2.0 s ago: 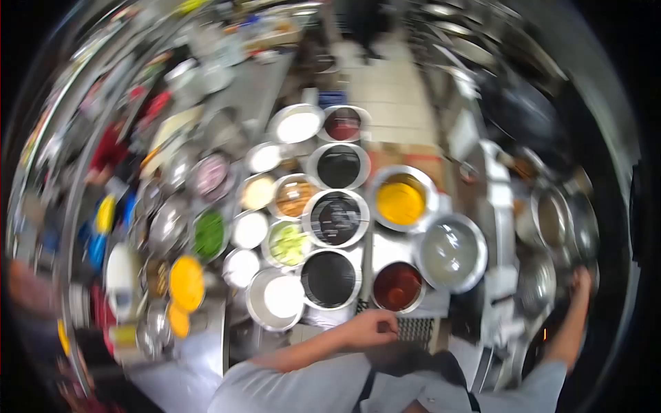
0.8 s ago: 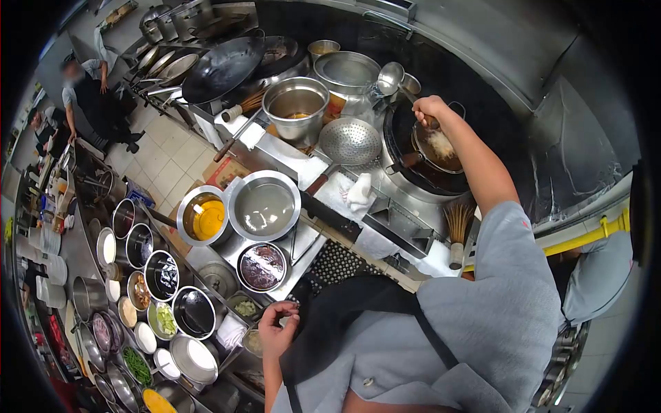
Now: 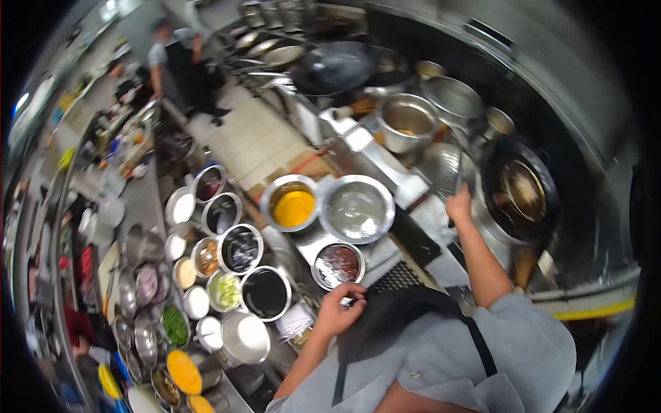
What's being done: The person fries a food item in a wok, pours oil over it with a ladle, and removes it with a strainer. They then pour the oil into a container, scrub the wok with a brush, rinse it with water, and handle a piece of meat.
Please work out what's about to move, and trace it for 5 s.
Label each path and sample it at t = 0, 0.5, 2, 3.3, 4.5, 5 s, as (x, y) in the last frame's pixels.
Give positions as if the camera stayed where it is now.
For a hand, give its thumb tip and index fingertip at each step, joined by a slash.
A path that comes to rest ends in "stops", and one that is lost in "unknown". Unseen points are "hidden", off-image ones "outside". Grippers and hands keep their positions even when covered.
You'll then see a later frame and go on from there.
long-handled steel ladle: (461, 160) (447, 168) hidden (442, 167) stops
left hand: (362, 302)/(361, 290) (372, 323)/(368, 313) outside outside unknown
right hand: (453, 194)/(462, 180) (417, 245)/(434, 218) (401, 306)/(399, 306) (438, 326)/(434, 321) unknown

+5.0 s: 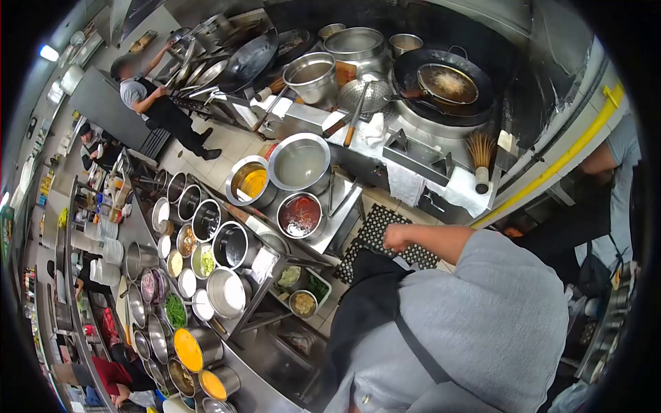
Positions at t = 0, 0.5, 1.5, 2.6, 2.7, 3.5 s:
wire mesh strainer with wooden handle: (447, 85) (446, 79) (453, 55) (447, 85) stops

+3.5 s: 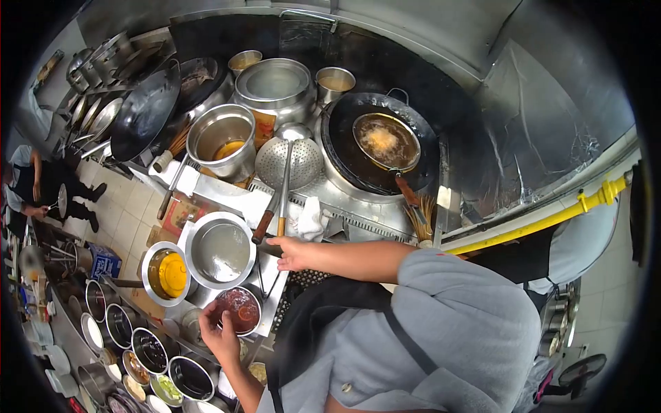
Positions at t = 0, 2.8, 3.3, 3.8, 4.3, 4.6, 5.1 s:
long-handled steel ladle: (288, 160) (432, 116) (429, 142) (413, 149) (414, 139) (405, 143) (422, 150)
wire mesh strainer with wooden handle: (386, 142) (394, 147) (374, 138) (356, 134) (371, 140) (373, 147) (357, 136)
left hand: (225, 313)/(215, 304) (410, 172)/(412, 173) (384, 175)/(384, 176) (375, 179)/(377, 180) (388, 178)/(389, 177) (394, 187)/(395, 184) (381, 188)/(383, 188)
right hand: (267, 242)/(277, 247) (460, 191)/(457, 186) (463, 197)/(466, 203) (460, 181)/(454, 184) (458, 183)/(461, 188) (454, 200)/(458, 208) (452, 194)/(455, 202)

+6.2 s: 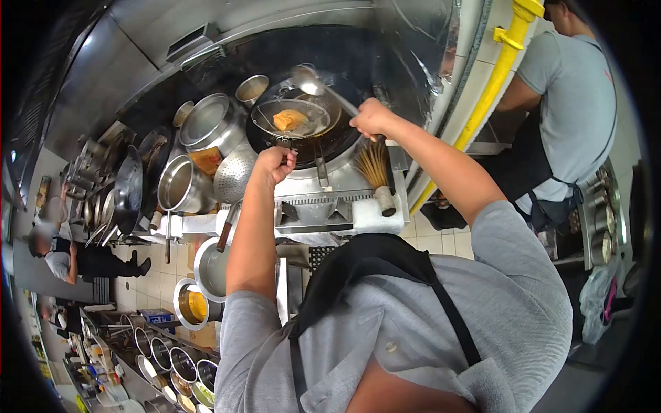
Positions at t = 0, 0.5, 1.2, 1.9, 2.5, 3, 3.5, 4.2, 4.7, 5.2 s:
long-handled steel ladle: (327, 91) (334, 114) (313, 95) (327, 117) (312, 97) (314, 93) (328, 96) (314, 100) (314, 84) (326, 93)
wire mesh strainer with wooden handle: (291, 119) (263, 121) (298, 116) (244, 117) (284, 118) (292, 119) (265, 125) (275, 120) (296, 115) (262, 123)
left hand: (289, 150)/(290, 148) (270, 156)/(271, 156) (297, 147)/(297, 144) (250, 163)/(255, 164) (285, 152)/(286, 150) (295, 150)/(295, 148) (271, 161)/(272, 161) (281, 154)/(281, 152) (300, 149)/(302, 147) (268, 160)/(270, 159)
right hand: (352, 122)/(360, 128) (355, 119)/(357, 124) (337, 111)/(345, 113) (344, 129)/(345, 134) (336, 101)/(343, 103) (334, 104)/(342, 105) (346, 127)/(352, 133) (345, 103)/(345, 112) (339, 96)/(348, 98) (345, 121)/(351, 128)

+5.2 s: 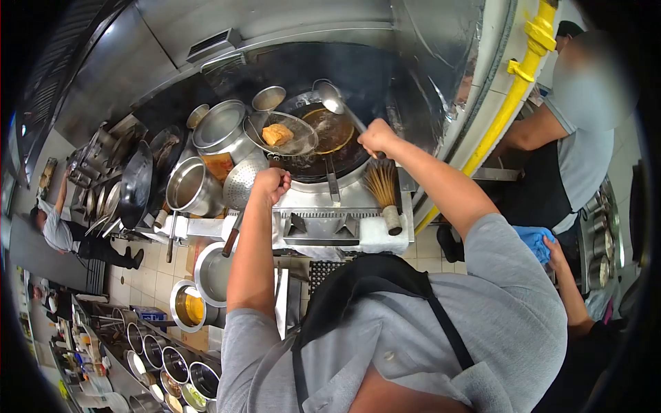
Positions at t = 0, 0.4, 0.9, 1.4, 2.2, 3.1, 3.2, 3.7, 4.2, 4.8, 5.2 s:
long-handled steel ladle: (346, 110) (341, 134) (356, 120) (344, 110) (331, 130) (333, 183) (331, 188) (326, 181) (323, 158) (325, 136) (326, 94)
wire mesh strainer with wooden handle: (281, 134) (265, 129) (282, 125) (304, 129) (312, 132) (315, 131) (315, 131) (315, 131) (315, 131) (315, 131) (314, 124)
left hand: (285, 171)/(286, 170) (271, 168)/(272, 169) (284, 161)/(287, 163) (302, 163)/(298, 164) (305, 176)/(301, 177) (339, 390)/(342, 391) (351, 385)/(358, 383) (341, 385)/(344, 397) (350, 358)/(352, 363) (322, 201)/(328, 209) (320, 137)/(333, 146)
right hand: (362, 140)/(367, 147) (361, 137)/(364, 143) (365, 127)/(375, 131) (354, 135)/(352, 140) (360, 162)/(360, 152) (363, 202)/(364, 193) (361, 206)/(364, 202) (364, 201)/(370, 196) (362, 187)/(368, 161) (368, 168)/(371, 158) (356, 137)/(361, 138)

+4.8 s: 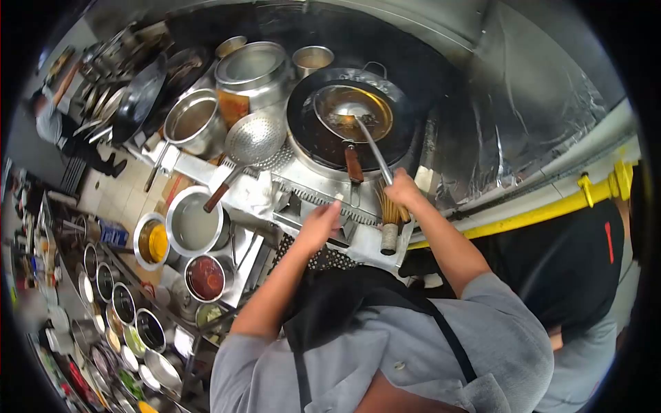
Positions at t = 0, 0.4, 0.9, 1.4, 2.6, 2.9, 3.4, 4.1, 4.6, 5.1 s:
long-handled steel ladle: (362, 130) (388, 90) (395, 97) (393, 95) (373, 135) (391, 125) (397, 118) (382, 85) (384, 139) (395, 117)
wire mesh strainer with wooden handle: (352, 114) (352, 108) (343, 105) (348, 89) (305, 91) (322, 98) (347, 110) (330, 99) (299, 80) (332, 101)
left hand: (333, 204)/(334, 212) (358, 130)/(366, 146) (344, 136)/(341, 141) (327, 148)/(327, 153) (290, 147)/(289, 154) (312, 145)/(313, 150) (338, 144)/(336, 148) (310, 148)/(312, 155) (287, 139)/(286, 148) (319, 144)/(319, 150)
right hand: (392, 184)/(398, 174) (399, 153)/(402, 155) (406, 146)/(407, 152) (397, 156)/(399, 163) (402, 164)/(394, 168) (413, 155)/(408, 160) (409, 151)/(412, 159) (395, 137)/(399, 144) (397, 171)/(397, 177) (428, 148)/(420, 152)

